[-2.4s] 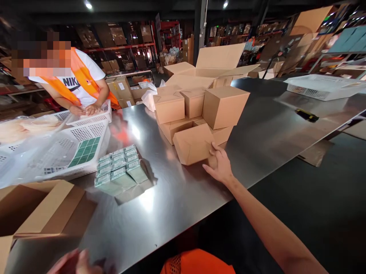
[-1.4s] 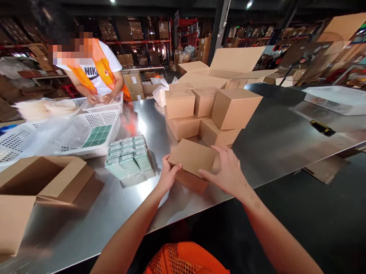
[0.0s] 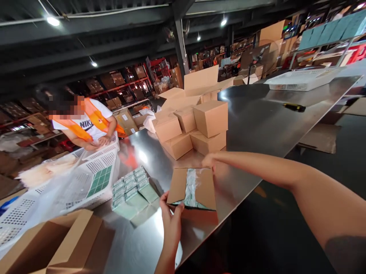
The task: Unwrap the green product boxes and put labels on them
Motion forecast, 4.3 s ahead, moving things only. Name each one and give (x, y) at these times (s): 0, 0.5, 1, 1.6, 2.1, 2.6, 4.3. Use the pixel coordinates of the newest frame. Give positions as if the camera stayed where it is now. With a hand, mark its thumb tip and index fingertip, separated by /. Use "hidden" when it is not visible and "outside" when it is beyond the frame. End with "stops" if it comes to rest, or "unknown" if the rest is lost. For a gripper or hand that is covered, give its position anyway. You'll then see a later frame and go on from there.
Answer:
small brown cardboard box: (193, 190) (196, 186) (193, 191) (197, 192) (203, 213) (182, 164) (257, 134)
plastic-wrapped bundle of green product boxes: (192, 190) (187, 193) (183, 194) (198, 197) (206, 217) hidden (173, 174)
left hand: (178, 203)/(168, 194) (177, 183)/(170, 172) (170, 193)/(169, 188) (171, 173)/(173, 183) (179, 185)/(188, 217) (163, 177)/(161, 170) (214, 210)/(208, 190)

